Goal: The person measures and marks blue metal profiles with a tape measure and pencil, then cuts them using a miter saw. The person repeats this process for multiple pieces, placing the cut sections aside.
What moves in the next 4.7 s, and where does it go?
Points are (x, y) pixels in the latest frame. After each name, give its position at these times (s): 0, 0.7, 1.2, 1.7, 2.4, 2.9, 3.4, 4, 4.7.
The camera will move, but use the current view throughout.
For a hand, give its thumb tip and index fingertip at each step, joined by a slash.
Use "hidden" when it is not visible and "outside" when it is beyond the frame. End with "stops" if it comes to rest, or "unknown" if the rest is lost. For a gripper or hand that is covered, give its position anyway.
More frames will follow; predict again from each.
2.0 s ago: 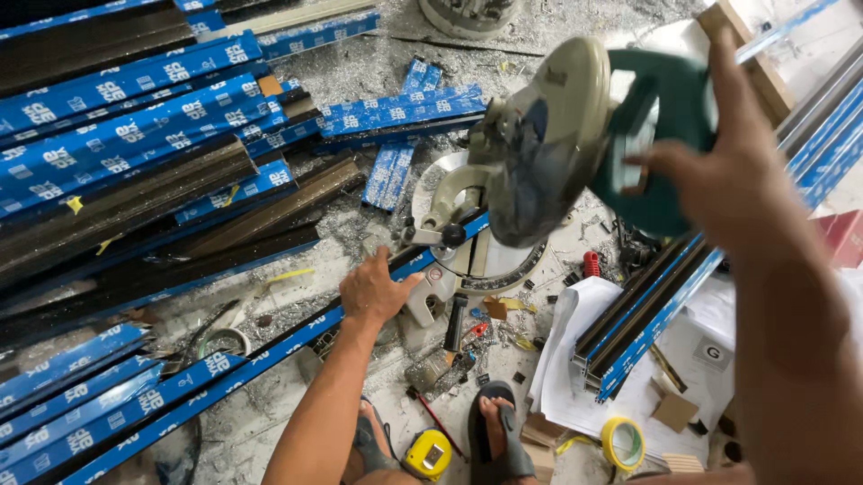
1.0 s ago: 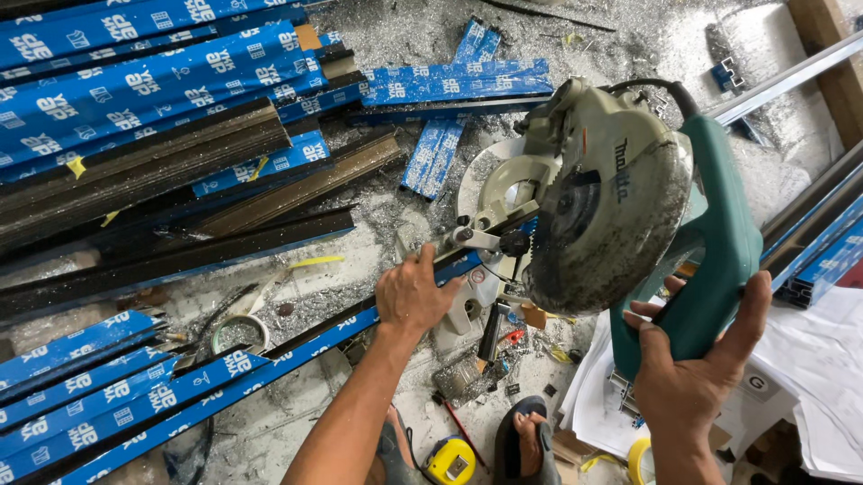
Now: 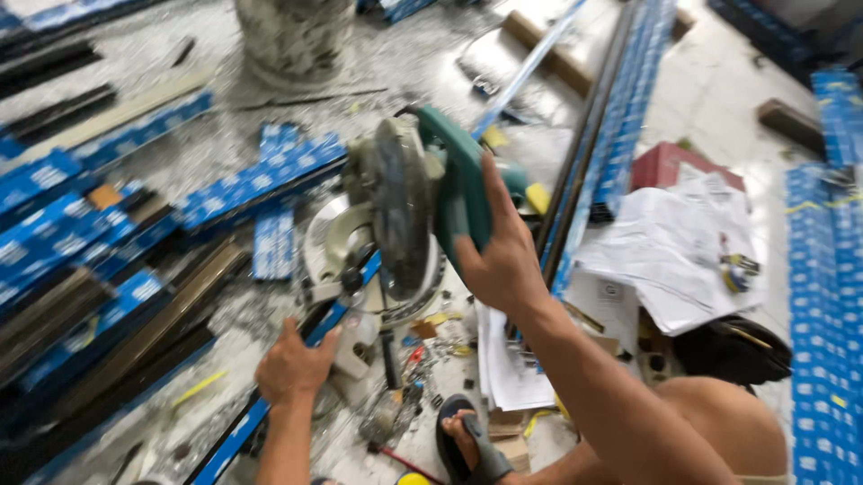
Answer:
Makita miter saw with green handle: (411, 209) (413, 166) (413, 166) (413, 166) (413, 166) (413, 166) (409, 195) (408, 226) (406, 224)
long blue metal profile: (263, 411) (245, 432) (242, 435) (257, 417) (269, 407) (235, 439) (210, 466) outside (231, 442)
right hand: (462, 239)/(486, 155) (370, 307)/(328, 286) (365, 288)/(343, 270) (349, 289)/(358, 278) (336, 290)/(357, 275) (446, 124)/(451, 60) (456, 205)/(478, 115) (449, 287)/(478, 225) (452, 292)/(477, 233)

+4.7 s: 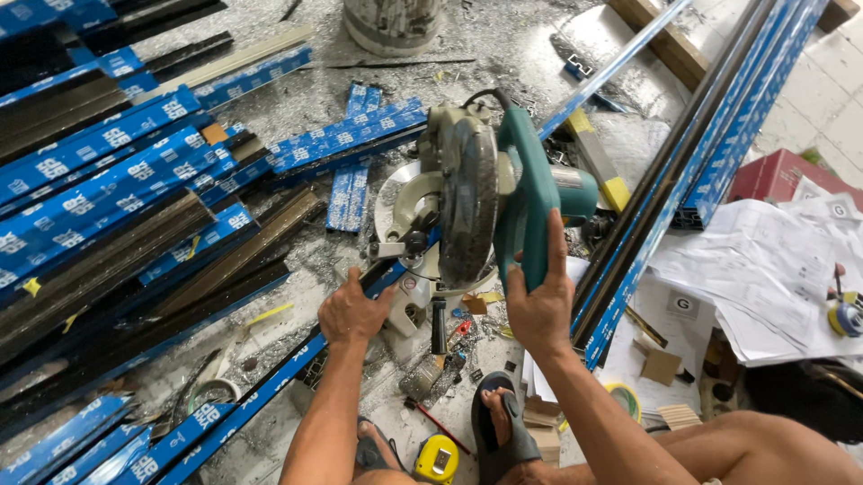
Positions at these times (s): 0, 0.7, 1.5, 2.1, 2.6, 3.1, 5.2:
Makita miter saw with green handle: (479, 195) (479, 198) (477, 208) (475, 209) (467, 209) (492, 150) (497, 144)
long blue metal profile: (290, 366) (291, 367) (294, 367) (292, 367) (288, 370) (287, 368) (357, 305)
cut section of blue metal profile: hidden hidden hidden hidden (594, 90) (594, 90) (688, 199)
left hand: (395, 291)/(360, 279) (394, 291)/(359, 279) (395, 290)/(361, 280) (393, 291)/(362, 280) (394, 291)/(360, 280) (393, 286)/(351, 269) (346, 328)/(334, 328)
right hand: (516, 268)/(555, 213) (513, 272)/(553, 220) (502, 287)/(538, 249) (499, 288)/(535, 252) (489, 297)/(521, 270) (549, 147)/(605, 25) (612, 293)/(615, 301)

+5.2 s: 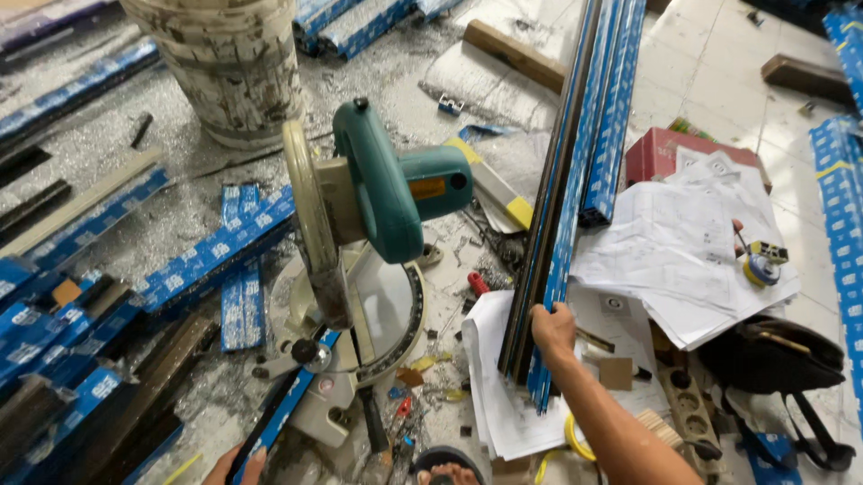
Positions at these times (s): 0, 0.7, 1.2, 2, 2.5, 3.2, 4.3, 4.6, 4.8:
long blue metal profile: (276, 415) (227, 476) outside outside outside outside outside outside outside
cut section of blue metal profile: (573, 202) (533, 217) stops
left hand: (265, 449)/(258, 449) (259, 441)/(229, 448) (234, 446)/(243, 471) (273, 452)/(265, 480) outside (294, 472)/(281, 471) (307, 400)/(271, 390) (312, 401)/(277, 393) (311, 394)/(275, 391)
right hand: (538, 312)/(543, 320) (441, 339)/(434, 322) (311, 353)/(315, 336) (309, 398)/(307, 411) (304, 461)/(299, 423) outside/(285, 441) (315, 395)/(316, 361) (323, 389)/(318, 359) (324, 387)/(316, 364)

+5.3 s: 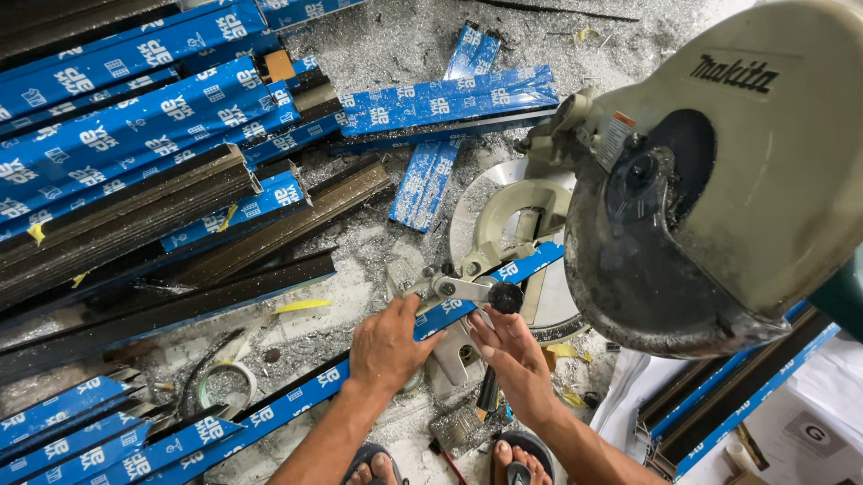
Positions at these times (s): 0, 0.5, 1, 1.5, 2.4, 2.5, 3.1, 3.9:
long blue metal profile: (317, 387) (312, 389) (308, 396) (308, 404) (301, 404) stops
left hand: (446, 335)/(414, 310) (451, 334)/(415, 308) (445, 337)/(416, 301) (446, 342)/(417, 309) (447, 338)/(418, 301) (448, 338)/(417, 301) (449, 339)/(417, 299) (455, 334)/(414, 285)
right hand: (486, 350)/(491, 323) (483, 346)/(496, 300) (530, 353)/(502, 295) (508, 325)/(481, 298) (496, 314)/(505, 297) (493, 308)/(510, 297) (481, 304)/(508, 296) outside

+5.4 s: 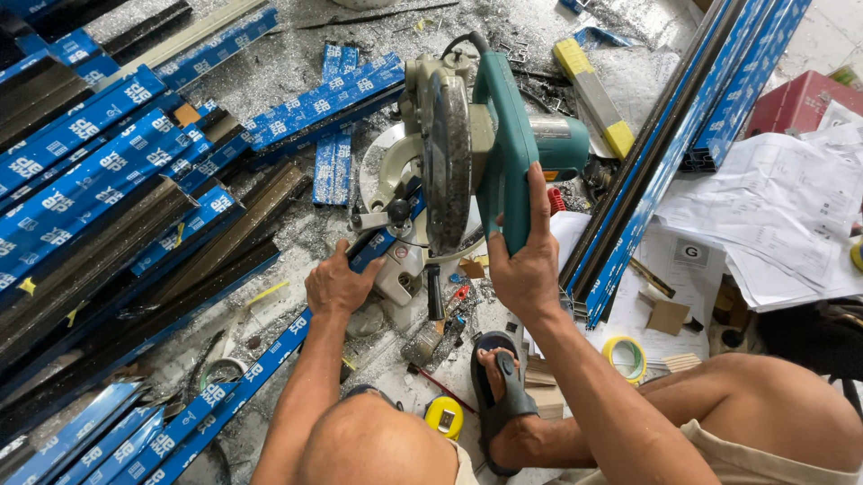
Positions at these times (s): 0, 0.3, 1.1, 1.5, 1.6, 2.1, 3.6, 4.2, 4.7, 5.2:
Makita miter saw with green handle: (461, 159) (463, 157) (460, 159) (460, 159) (461, 158) (460, 162) (454, 173) (456, 153) (464, 99) (464, 86)
right hand: (496, 235)/(536, 165) (496, 235)/(537, 164) (495, 238)/(534, 173) (495, 240)/(533, 176) (495, 241)/(533, 177) (489, 245)/(529, 186) (483, 260)/(514, 222) (484, 228)/(518, 169) (518, 65)/outside (476, 193)/(471, 183)

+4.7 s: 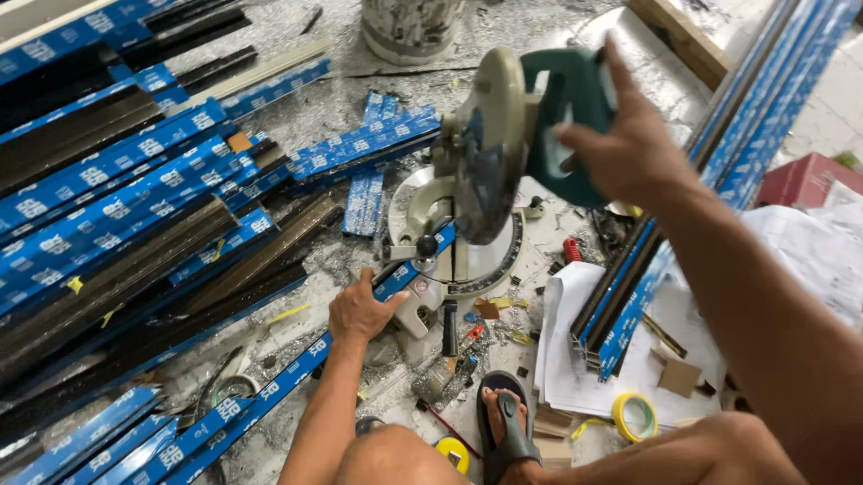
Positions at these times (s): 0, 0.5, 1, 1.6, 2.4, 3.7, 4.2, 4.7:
Makita miter saw with green handle: (502, 151) (502, 140) (502, 140) (502, 140) (496, 176) (483, 206) (483, 210) (491, 174)
long blue metal profile: (290, 375) (295, 367) (295, 368) (301, 371) (273, 387) (248, 409) (255, 400) (268, 389)
right hand: (562, 128)/(615, 27) (500, 236)/(495, 226) (478, 318)/(475, 313) (534, 70)/outside (537, 185)/(569, 91) (503, 281)/(545, 236) (498, 298)/(532, 269) (522, 188)/(581, 89)

